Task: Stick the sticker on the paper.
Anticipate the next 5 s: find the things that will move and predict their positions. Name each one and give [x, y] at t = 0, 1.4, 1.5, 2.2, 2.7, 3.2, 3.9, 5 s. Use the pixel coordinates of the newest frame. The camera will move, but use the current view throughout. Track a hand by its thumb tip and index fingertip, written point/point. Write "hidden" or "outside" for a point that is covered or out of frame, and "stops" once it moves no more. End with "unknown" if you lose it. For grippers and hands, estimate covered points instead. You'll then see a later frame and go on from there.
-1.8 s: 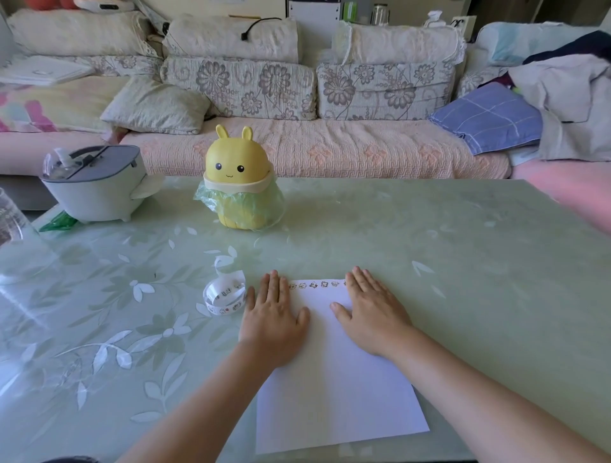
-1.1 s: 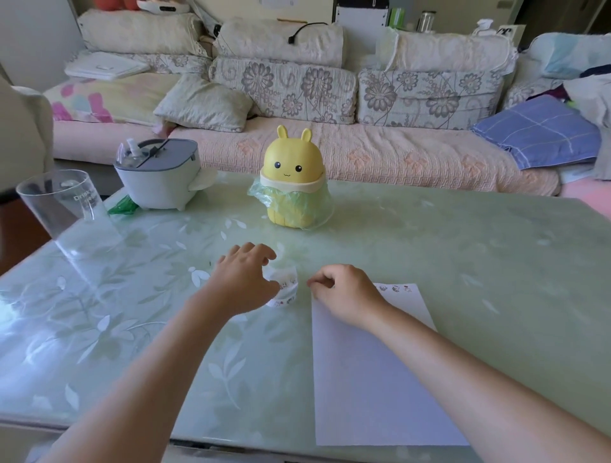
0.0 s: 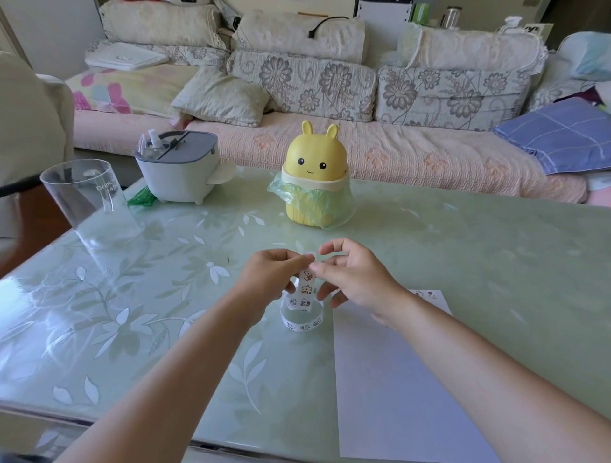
curled white sticker strip: [302, 302] [317, 296] [315, 292] [307, 292] [282, 276] stops
small cartoon sticker: hidden [330, 264] [336, 255] [344, 295] [342, 299] stops
left hand: [313, 255]/[307, 270] [325, 252]/[329, 261] [309, 243]/[314, 256] [290, 258]/[285, 274] [322, 294]/[341, 296] [326, 310]/[344, 298] [340, 319]/[338, 299] [342, 306]/[333, 304]
right hand: [311, 264]/[320, 254] [332, 264]/[335, 264] [340, 256]/[342, 257] [344, 290]/[346, 296] [341, 292]/[343, 299] [342, 294]/[339, 297] [361, 311]/[344, 300] [363, 314]/[348, 303]

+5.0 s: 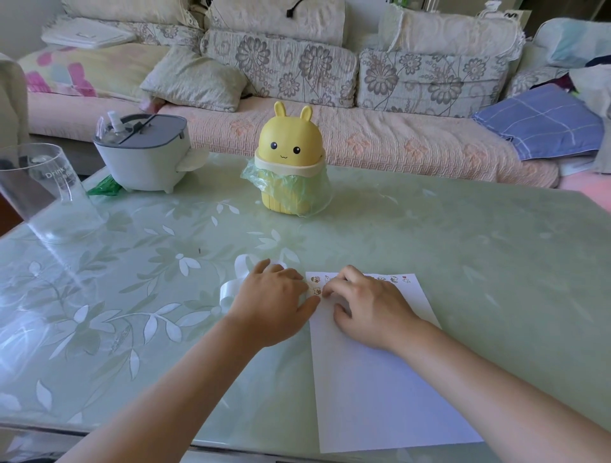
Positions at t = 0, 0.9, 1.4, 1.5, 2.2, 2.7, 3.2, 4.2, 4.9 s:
curled white sticker strip: [242, 272] [263, 273] [270, 280] [269, 280] [269, 283] [286, 284] [267, 269] stops
small cartoon sticker: hidden hidden hidden hidden [276, 263] [330, 261] [334, 285] [328, 289] [333, 288]
left hand: [316, 295]/[308, 293] [276, 276]/[268, 270] [271, 261]/[272, 266] [270, 252]/[274, 265] [269, 259]/[275, 266] [272, 255]/[262, 266] [320, 311]/[326, 296] [316, 315]/[319, 296] [328, 309]/[326, 288]
right hand: [338, 302]/[324, 291] [277, 264]/[278, 267] [280, 256]/[281, 248] [275, 255]/[281, 242] [279, 265]/[276, 262] [332, 259]/[335, 262] [337, 279]/[335, 282] [333, 284]/[329, 285] [349, 297]/[328, 283]

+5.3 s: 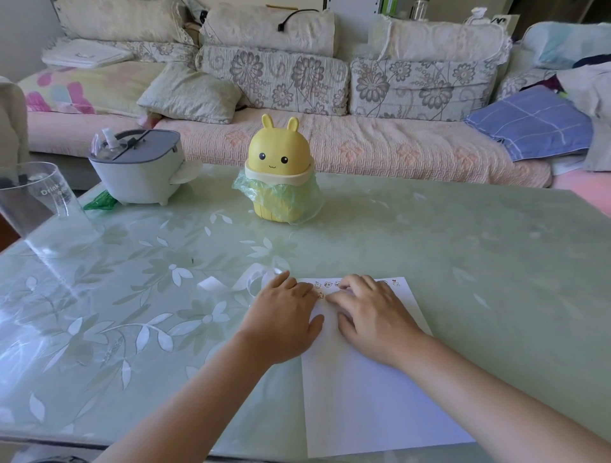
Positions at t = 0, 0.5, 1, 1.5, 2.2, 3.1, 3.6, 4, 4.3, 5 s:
curled white sticker strip: [256, 280] [256, 280] [256, 280] [268, 294] [266, 292] [260, 289] [265, 292] [269, 295] [274, 297] [282, 295]
small cartoon sticker: hidden hidden hidden hidden hidden hidden hidden [274, 271] [279, 272] [289, 273]
left hand: [321, 314]/[311, 302] [324, 310]/[313, 298] [322, 315]/[322, 306] [247, 266]/[250, 260] [265, 267]/[262, 280] [260, 247]/[262, 267] [258, 260]/[264, 274] [267, 269]/[273, 282] [274, 269]/[281, 280] [282, 265]/[288, 281]
right hand: [345, 312]/[334, 305] [340, 312]/[328, 296] [336, 309]/[323, 297] [296, 275]/[290, 273] [283, 259]/[278, 268] [261, 270]/[262, 274] [264, 268]/[267, 255] [278, 274]/[273, 269] [284, 274]/[282, 274] [292, 274]/[294, 274]

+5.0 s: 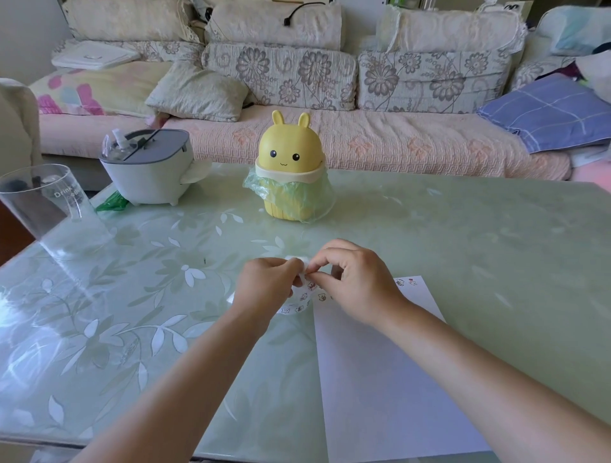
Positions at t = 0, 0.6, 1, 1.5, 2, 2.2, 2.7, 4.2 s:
curled white sticker strip: [297, 296] [284, 271] [284, 271] [284, 271] [284, 271] [284, 271] [284, 271] [297, 296]
small cartoon sticker: [305, 274] [346, 291] [346, 294] [345, 294] [350, 294] stops
left hand: [296, 265]/[303, 281] [322, 292]/[328, 297] [326, 318]/[337, 302] [324, 318]/[342, 297] [339, 312]/[349, 285] [342, 311]/[349, 287] [350, 317]/[355, 293] [285, 260]/[284, 276]
right hand: [307, 274]/[309, 274] [349, 285]/[347, 288] [345, 285]/[344, 291] [346, 288]/[346, 287] [361, 296]/[348, 295] [360, 301]/[349, 295] [368, 303]/[347, 296] [300, 273]/[297, 270]

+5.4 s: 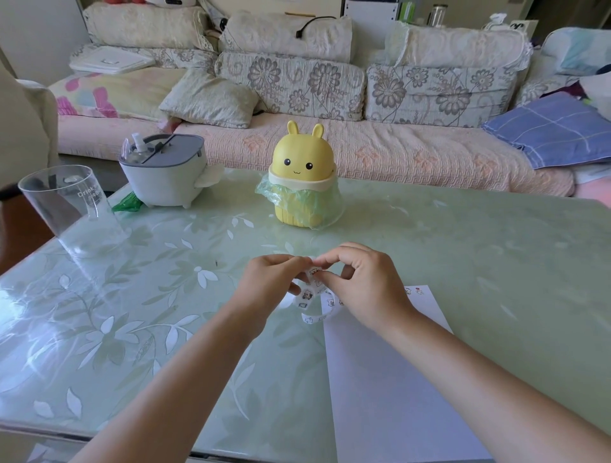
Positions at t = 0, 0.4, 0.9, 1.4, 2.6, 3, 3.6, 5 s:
small cartoon sticker: [314, 270] [312, 275] [374, 285] [371, 299] [368, 299] [370, 299] [370, 299] hidden
left hand: [307, 259]/[317, 269] [306, 264]/[312, 278] [330, 286]/[351, 280] [353, 320]/[366, 306] [357, 315]/[356, 303] [363, 317]/[357, 299] [370, 316]/[358, 301] [291, 296]/[301, 273]
right hand: [316, 273]/[312, 263] [313, 279]/[313, 279] [377, 284]/[378, 284] [370, 292]/[374, 296] [369, 293]/[379, 292] [383, 306]/[369, 302] [389, 308]/[371, 307] [338, 287]/[330, 277]

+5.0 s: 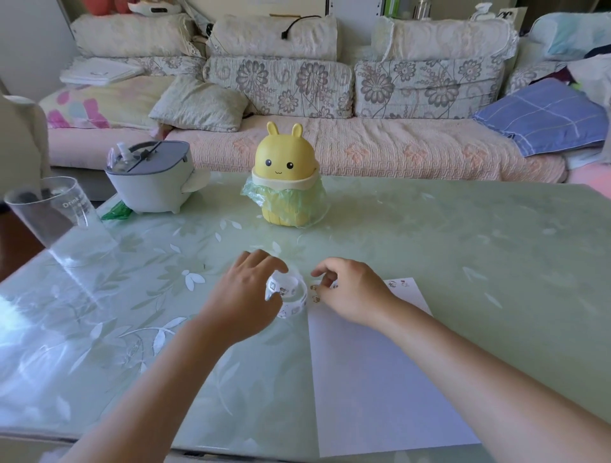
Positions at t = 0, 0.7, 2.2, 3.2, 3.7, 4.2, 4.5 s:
curled white sticker strip: [287, 292] [283, 281] [277, 290] [237, 307] [250, 313] [289, 304] [303, 297]
blank white curl of backing paper: hidden hidden [269, 338] [260, 248] stops
left hand: [274, 294]/[283, 271] [284, 264]/[284, 267] [282, 278]/[284, 292] [243, 266]/[255, 278] [274, 267]/[275, 267] [312, 266]/[310, 272] [312, 269]/[314, 275]
right hand: [321, 284]/[313, 274] [309, 269]/[302, 257] [285, 280]/[287, 280] [286, 248]/[273, 233] [292, 247]/[284, 248] [314, 263]/[312, 265] [322, 264]/[318, 264]

